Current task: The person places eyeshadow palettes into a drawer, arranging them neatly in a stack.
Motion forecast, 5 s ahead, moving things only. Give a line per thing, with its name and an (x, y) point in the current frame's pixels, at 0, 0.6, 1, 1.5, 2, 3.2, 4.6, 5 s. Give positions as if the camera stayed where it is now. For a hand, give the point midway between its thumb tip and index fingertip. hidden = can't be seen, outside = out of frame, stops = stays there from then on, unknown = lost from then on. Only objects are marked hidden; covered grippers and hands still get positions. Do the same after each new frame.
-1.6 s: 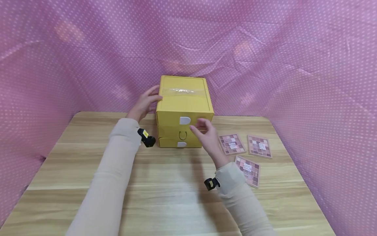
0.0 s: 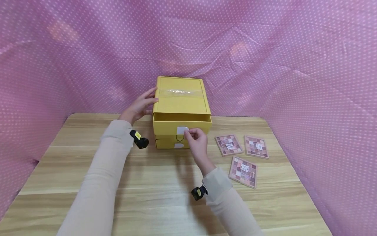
yellow plastic drawer with white handle: (182, 125) (184, 128) (183, 129) (182, 130) (184, 138) (185, 141) stops
right hand: (184, 132) (186, 140) (185, 142) (183, 147) (188, 160) (192, 169) (237, 168) (243, 170)

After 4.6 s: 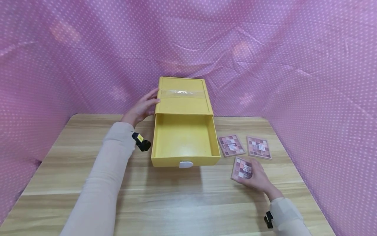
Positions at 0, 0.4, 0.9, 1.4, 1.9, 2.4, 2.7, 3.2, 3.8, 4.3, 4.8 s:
pink square eyeshadow palette: (244, 172) (245, 171) (245, 172) (244, 171) (243, 169) (244, 154) (245, 142) (241, 129) (224, 124) (199, 130) (186, 135)
right hand: (239, 170) (244, 172) (247, 175) (245, 177) (245, 172) (247, 158) (248, 147) (244, 132) (229, 128) (204, 131) (192, 135)

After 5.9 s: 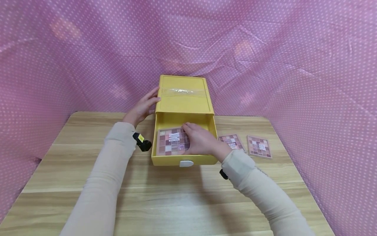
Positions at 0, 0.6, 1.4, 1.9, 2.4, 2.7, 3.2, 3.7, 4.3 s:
right hand: (179, 140) (178, 140) (178, 137) (185, 127) (209, 116) (221, 118) (229, 128) (232, 141) (231, 151)

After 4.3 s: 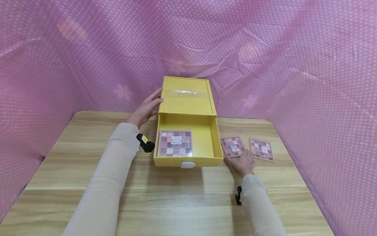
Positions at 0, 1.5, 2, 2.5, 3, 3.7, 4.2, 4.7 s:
pink square eyeshadow palette: (233, 146) (232, 146) (236, 147) (238, 137) (238, 125) (235, 115) (225, 111) (211, 115)
right hand: (233, 153) (234, 153) (237, 151) (240, 144) (241, 132) (243, 121) (233, 119) (221, 121)

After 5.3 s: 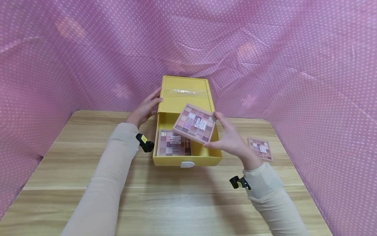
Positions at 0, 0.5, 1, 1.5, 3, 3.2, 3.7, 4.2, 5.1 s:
pink square eyeshadow palette: (194, 125) (186, 131) (179, 137) (177, 140) (173, 141) stops
right hand: (206, 128) (198, 133) (190, 135) (188, 138) (184, 137) (185, 133) (196, 117) (225, 108) (253, 129)

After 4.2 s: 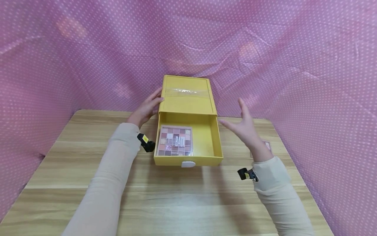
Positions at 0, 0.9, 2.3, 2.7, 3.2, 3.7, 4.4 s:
pink square eyeshadow palette: (267, 147) (267, 147) (262, 148) (259, 147) (259, 147) (260, 149) (256, 147)
right hand: (227, 109) (256, 130) (259, 154) (258, 156) (258, 156) (259, 158) (255, 156)

